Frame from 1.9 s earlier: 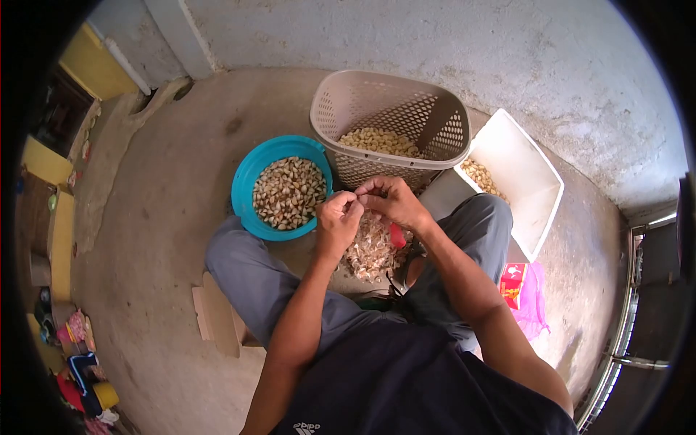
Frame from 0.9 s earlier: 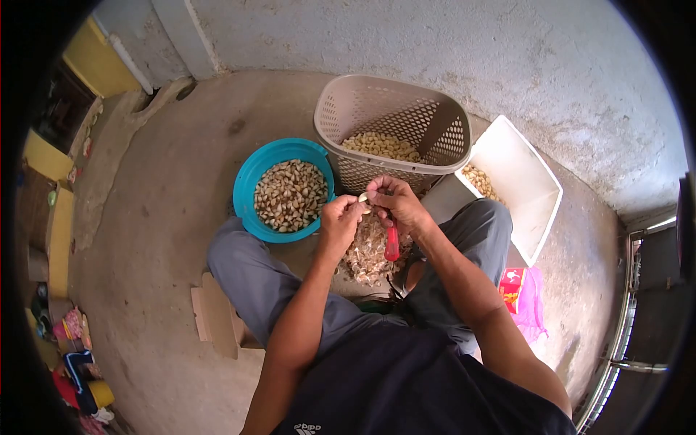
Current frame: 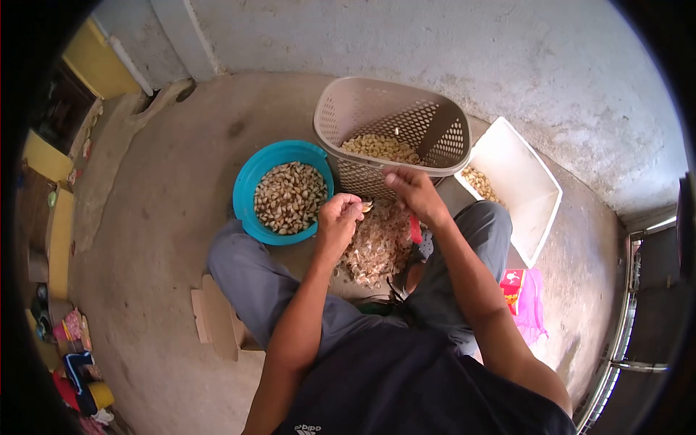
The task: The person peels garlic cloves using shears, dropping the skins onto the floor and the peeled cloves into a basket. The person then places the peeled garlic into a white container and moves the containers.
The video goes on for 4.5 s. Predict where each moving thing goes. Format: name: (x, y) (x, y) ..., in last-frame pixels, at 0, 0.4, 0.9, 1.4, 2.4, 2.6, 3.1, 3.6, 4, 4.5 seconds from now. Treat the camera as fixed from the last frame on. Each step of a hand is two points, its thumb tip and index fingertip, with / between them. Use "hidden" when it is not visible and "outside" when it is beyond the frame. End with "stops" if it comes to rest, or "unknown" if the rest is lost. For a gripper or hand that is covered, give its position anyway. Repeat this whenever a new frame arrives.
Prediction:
red utility knife: (414, 228) (399, 237) (397, 239) (394, 241) (387, 246) (388, 244) (387, 245) (386, 241) (376, 248) (388, 241)
right hand: (387, 179)/(383, 176) (371, 199)/(370, 195) (365, 207)/(368, 200) (366, 205)/(367, 200) (363, 207)/(362, 203) (362, 205)/(361, 202) (366, 205)/(366, 202) (369, 195)/(370, 193) (366, 196)/(365, 194) (376, 186)/(368, 193)

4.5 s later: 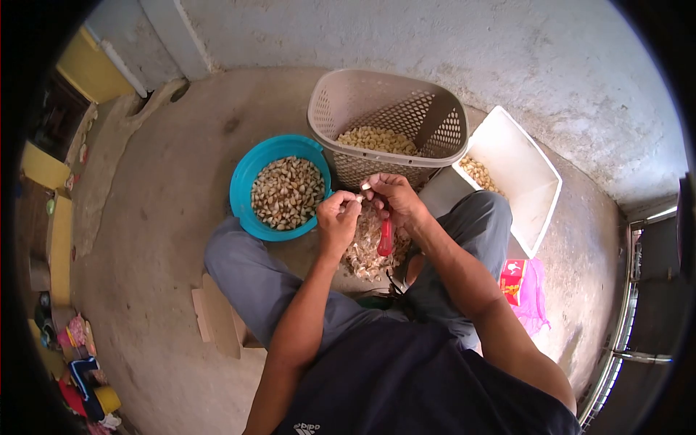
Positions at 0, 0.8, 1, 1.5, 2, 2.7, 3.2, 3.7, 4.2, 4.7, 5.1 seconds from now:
red utility knife: (385, 234) (392, 233) (389, 202) (397, 179) (362, 200) (380, 193) (374, 195) (376, 194) (376, 193) (382, 201) (383, 198)
left hand: (357, 200)/(359, 205) (343, 183)/(359, 191) (388, 210)/(383, 218) (345, 184)/(362, 194) (324, 184)/(349, 186) (352, 198)/(354, 199) (351, 196)/(354, 200) (359, 198)/(358, 196) (354, 194)/(359, 195) (356, 197)/(359, 195) (361, 196)/(364, 194)
right hand: (371, 178)/(364, 186) (363, 188)/(354, 188) (421, 140)/(383, 150) (391, 167)/(386, 166) (352, 209)/(352, 202) (367, 201)/(365, 199) (360, 207)/(367, 207) (366, 205)/(373, 202) (360, 200)/(366, 202) (364, 200)/(366, 202) (368, 196)/(368, 201)

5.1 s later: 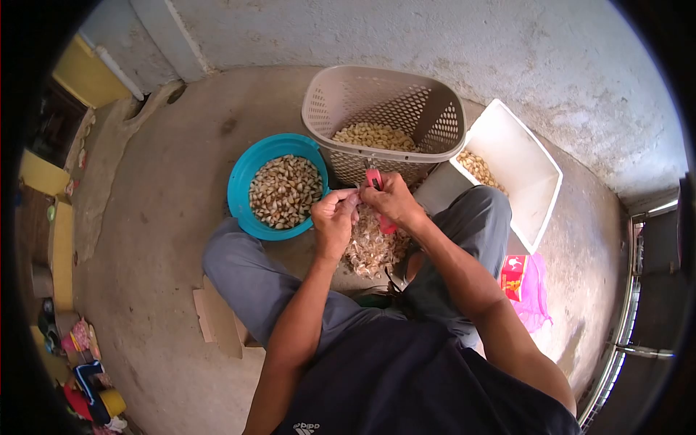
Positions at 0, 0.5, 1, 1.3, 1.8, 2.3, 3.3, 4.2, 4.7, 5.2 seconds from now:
red utility knife: (378, 196) (367, 206) (381, 196) (385, 195) (377, 209) (380, 199) (382, 199) (380, 203) (379, 207) (376, 209)
left hand: (356, 194)/(359, 192) (338, 188)/(343, 188) (353, 194)/(355, 195) (356, 197)/(360, 198) (354, 202)/(356, 204) (352, 194)/(356, 199) (343, 194)/(346, 198) (351, 193)/(352, 193) (349, 196)/(352, 199) (348, 197)/(350, 201)
right hand: (363, 194)/(364, 199) (348, 206)/(351, 211) (359, 194)/(359, 193) (362, 190)/(364, 190) (363, 188)/(363, 192) (358, 189)/(361, 193) (367, 178)/(367, 184) (359, 187)/(359, 188) (360, 190)/(357, 191) (354, 191)/(352, 194)

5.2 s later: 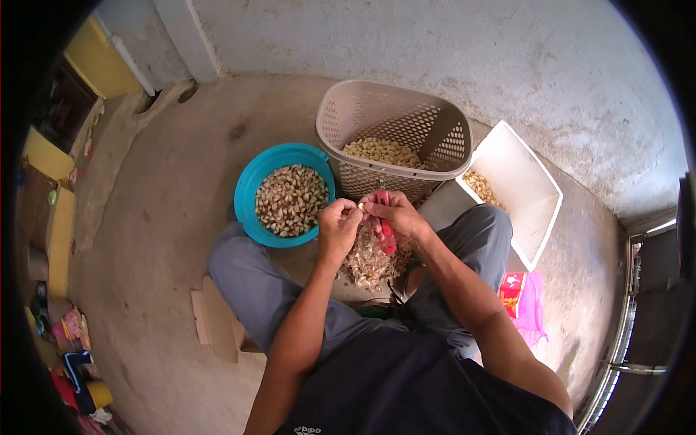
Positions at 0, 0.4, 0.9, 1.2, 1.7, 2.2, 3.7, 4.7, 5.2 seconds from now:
red utility knife: (385, 222) (402, 210) (387, 205) (387, 193) (368, 210) (381, 199) (390, 215) (390, 221) (384, 223)
left hand: (358, 209)/(360, 213) (367, 215)/(367, 217) (368, 207)/(369, 218) (337, 187)/(358, 199) (336, 190)/(354, 189) (361, 204)/(367, 203) (365, 205)/(368, 204) (350, 197)/(356, 195) (355, 202)/(361, 203)
right hand: (365, 204)/(363, 206) (381, 207)/(382, 207) (371, 215)/(369, 207) (375, 202)/(378, 196) (362, 215)/(363, 213) (366, 200)/(369, 207) (373, 201)/(372, 206) (369, 197)/(368, 208) (360, 213)/(368, 220)

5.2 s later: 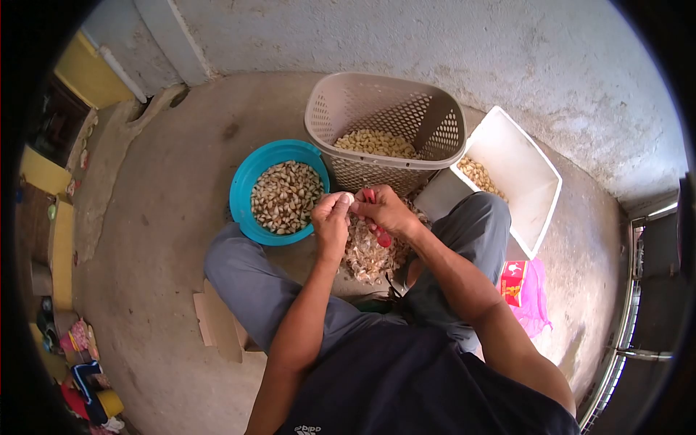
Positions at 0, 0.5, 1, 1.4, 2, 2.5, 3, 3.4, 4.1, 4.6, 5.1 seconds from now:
red utility knife: (376, 216) (379, 214) (395, 205) (379, 194) (379, 197) (368, 205) (379, 193) hidden hidden hidden (403, 234)
garlic clove: (349, 198) (354, 195) (352, 200) (346, 197) (351, 199) (365, 144) hidden hidden hidden hidden hidden
left hand: (346, 196)/(352, 196) (352, 195)/(350, 190) (344, 192)/(354, 207) (339, 190)/(350, 202) (346, 194)/(353, 206) (329, 190)/(353, 197) (357, 201)/(363, 202) (349, 199)/(352, 198) stops
right hand: (352, 207)/(360, 214) (358, 203)/(362, 209) (373, 201)/(375, 205) (374, 203)/(380, 196) (359, 203)/(359, 198) (363, 215)/(370, 209) (369, 205)/(372, 198) (365, 197)/(368, 191) (358, 208)/(367, 203) stops

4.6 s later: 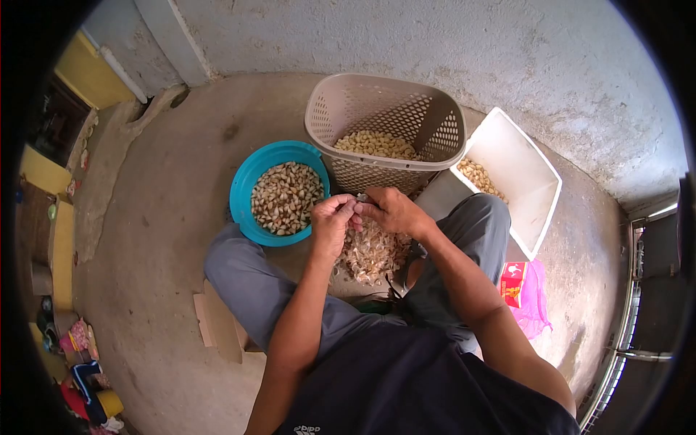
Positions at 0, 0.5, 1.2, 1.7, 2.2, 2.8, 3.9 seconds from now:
red utility knife: hidden (403, 235) hidden hidden hidden (372, 200) (386, 219)
left hand: (353, 201)/(358, 199) (349, 199)/(354, 200) (354, 208)/(360, 207) (345, 207)/(350, 203) (338, 201)/(343, 202) (351, 204)/(357, 202) (350, 200)/(357, 204)
right hand: (359, 209)/(369, 206) (356, 210)/(365, 207) (357, 219)/(367, 215) (355, 217)/(366, 212) (359, 227)/(361, 214) (361, 210)/(356, 202) (363, 210)/(359, 202)

